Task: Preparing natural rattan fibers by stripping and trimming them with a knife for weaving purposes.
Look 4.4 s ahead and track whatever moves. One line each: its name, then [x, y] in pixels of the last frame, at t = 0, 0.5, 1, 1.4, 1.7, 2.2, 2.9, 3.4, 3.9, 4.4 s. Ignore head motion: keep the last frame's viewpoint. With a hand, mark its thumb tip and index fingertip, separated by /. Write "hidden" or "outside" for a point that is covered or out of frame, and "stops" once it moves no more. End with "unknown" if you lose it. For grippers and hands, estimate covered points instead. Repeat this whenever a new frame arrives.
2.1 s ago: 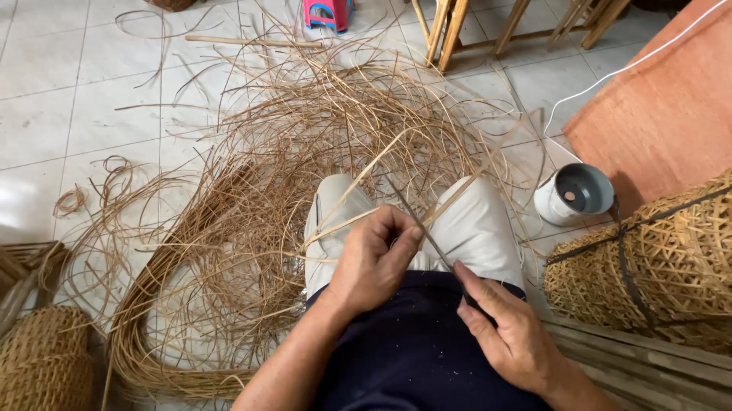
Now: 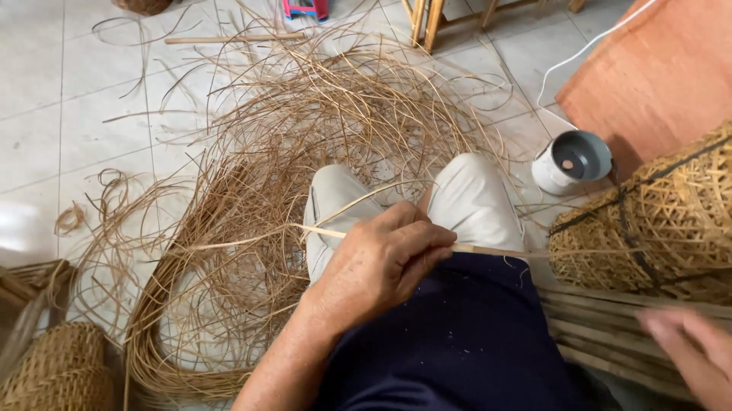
long thin rattan strip: [464, 248] [463, 261] [464, 258] [472, 246] [459, 255] [442, 268] [447, 262] [453, 268] [475, 254] [467, 253]
left hand: [443, 252]/[446, 243] [451, 267]/[448, 261] [455, 257]/[456, 246] [468, 271]/[467, 237] [469, 281]/[458, 248] [429, 253]/[424, 257] [394, 221]/[408, 236] [424, 247]/[442, 241] [450, 250]/[443, 249] [429, 227]/[431, 238]
right hand: [639, 311]/[628, 293] [480, 269]/[462, 278] [476, 266]/[458, 276] [483, 261]/[463, 261] [467, 271]/[457, 275] [459, 282]/[443, 289] [486, 277]/[458, 287] [488, 281]/[463, 292] [514, 271]/[488, 277] [521, 265]/[496, 278]

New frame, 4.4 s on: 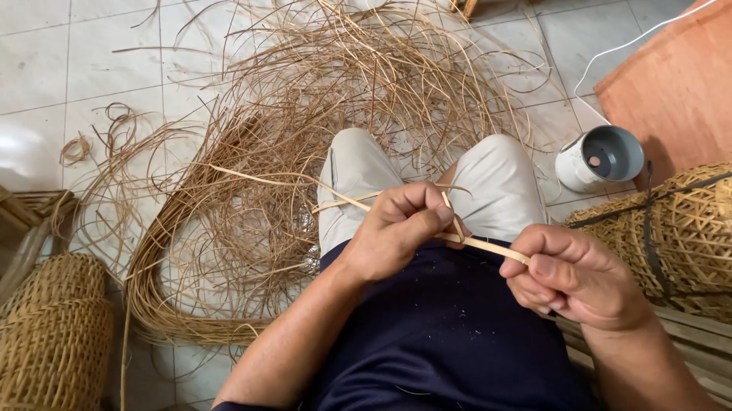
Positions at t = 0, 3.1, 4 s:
long thin rattan strip: [483, 245] [469, 195] [469, 190]
left hand: [445, 214]/[446, 225] [450, 206]/[452, 209] [459, 208]/[457, 214]

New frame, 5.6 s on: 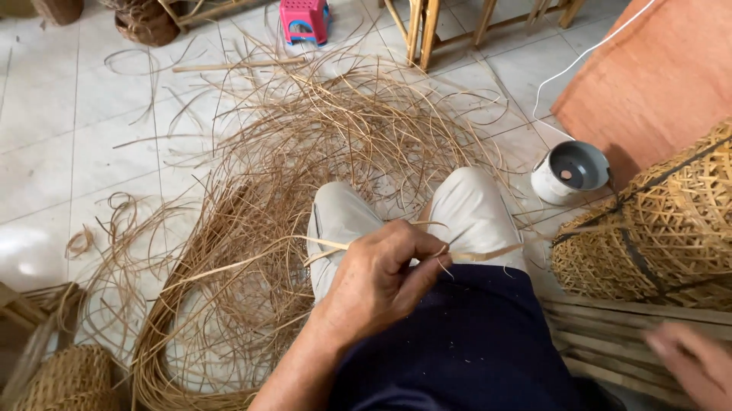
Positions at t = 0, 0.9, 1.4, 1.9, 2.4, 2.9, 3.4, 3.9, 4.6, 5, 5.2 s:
long thin rattan strip: [455, 253] [442, 254] [423, 244] [406, 248] [405, 250] [402, 250] [421, 242] [418, 229] [435, 235] [421, 231] [421, 219]
left hand: [443, 262]/[437, 254] [430, 258]/[430, 248] [414, 250]/[411, 230] [404, 261]/[397, 255] [395, 261]/[386, 255] [365, 239]/[364, 242] [408, 230]/[402, 229] [333, 199]/[344, 191] [419, 228]/[408, 231] [374, 220]/[398, 238] [325, 200]/[357, 224]
right hand: [636, 323]/[625, 310] [459, 254]/[444, 271] [442, 250]/[425, 258] [414, 270]/[406, 279] [417, 267]/[405, 275] [435, 259]/[420, 268] [427, 254]/[419, 239] [457, 242]/[452, 240] [446, 244]/[443, 230] [460, 238]/[453, 230] [505, 225]/[489, 213]

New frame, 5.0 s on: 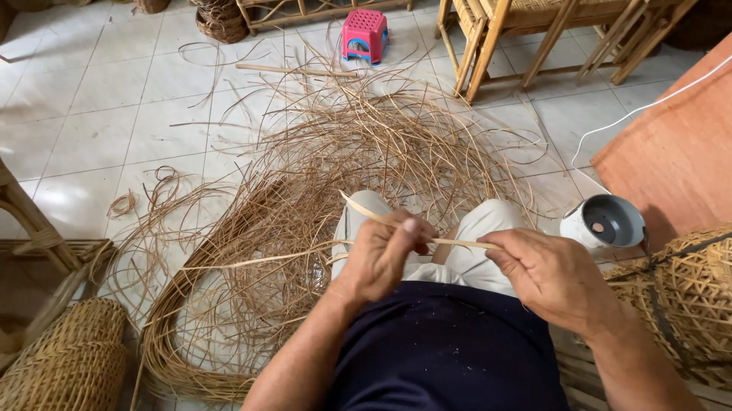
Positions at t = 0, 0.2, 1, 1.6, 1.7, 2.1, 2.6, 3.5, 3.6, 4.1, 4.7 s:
long thin rattan strip: [455, 242] [457, 231] [486, 223] [469, 235] [469, 236] [466, 234] [459, 241] [487, 245] [488, 245] [500, 230] [476, 255]
left hand: [413, 223]/[432, 245] [372, 197]/[395, 226] [483, 213]/[474, 221] [408, 200]/[417, 215] [417, 199]/[428, 215] [461, 218]/[453, 234] [366, 193]/[383, 213] [481, 251]/[484, 248] [481, 253]/[487, 245] [503, 250]/[510, 241] [479, 234]/[493, 230]
right hand: [491, 256]/[485, 248] [538, 251]/[523, 237] [494, 241]/[501, 240] [499, 244]/[496, 224] [482, 244]/[483, 232] [475, 243]/[481, 247] [526, 248]/[516, 239] [518, 258]/[499, 239] [525, 260]/[506, 240] [514, 239]/[509, 225] [492, 268]/[486, 265]

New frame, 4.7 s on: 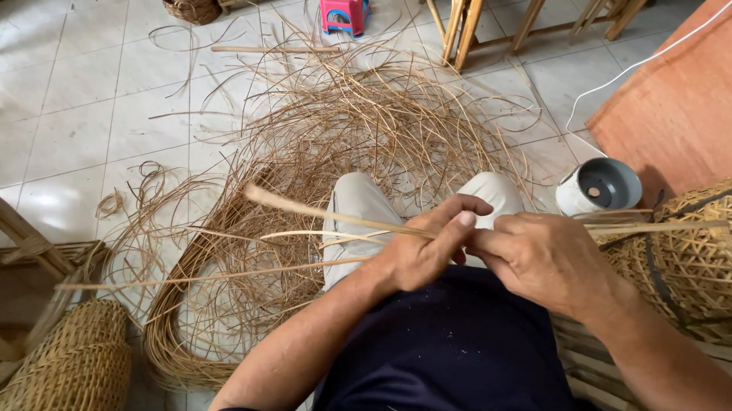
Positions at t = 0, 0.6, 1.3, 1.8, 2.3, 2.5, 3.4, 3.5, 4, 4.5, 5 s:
long thin rattan strip: [467, 237] [451, 270] [444, 277] [433, 289] [429, 297] [427, 300] [426, 301] [423, 303] [414, 300] [434, 268] [462, 241]
left hand: [467, 217]/[484, 210] [432, 270]/[428, 285] [446, 284]/[427, 286] [432, 293]/[411, 303] [418, 308]/[406, 315] [415, 315]/[403, 320] [408, 308]/[387, 331] [403, 312]/[381, 333] [359, 314]/[343, 333] [389, 268]/[378, 289] [395, 286]/[390, 235]
right hand: [484, 250]/[478, 246] [480, 272]/[469, 263] [453, 280]/[450, 276] [442, 296]/[438, 299] [436, 309]/[436, 307] [435, 315]/[434, 311] [445, 295]/[440, 308] [449, 296]/[444, 309] [469, 287]/[466, 303] [442, 285]/[436, 272] [470, 238]/[466, 250]

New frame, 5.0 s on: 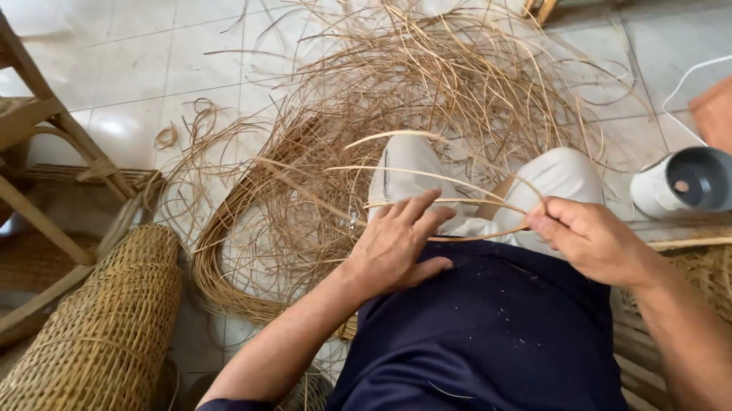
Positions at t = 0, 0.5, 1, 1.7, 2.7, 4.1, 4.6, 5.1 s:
long thin rattan strip: [526, 225] [623, 186] hidden hidden hidden hidden hidden hidden
long thin rattan strip: hidden hidden [312, 150] [438, 117] [483, 137] [432, 163] [398, 180] [395, 181]
left hand: [444, 262]/[447, 208] [359, 218]/[349, 216] [312, 182]/[329, 180] [435, 71]/[444, 62] [450, 240]/[460, 253] [392, 243]/[396, 252] [371, 250]/[378, 254] [382, 243]/[384, 249]
right hand: [536, 223]/[529, 235] [642, 177]/[635, 197] [515, 209]/[500, 176] [419, 243]/[424, 266] [457, 227]/[443, 236] unknown

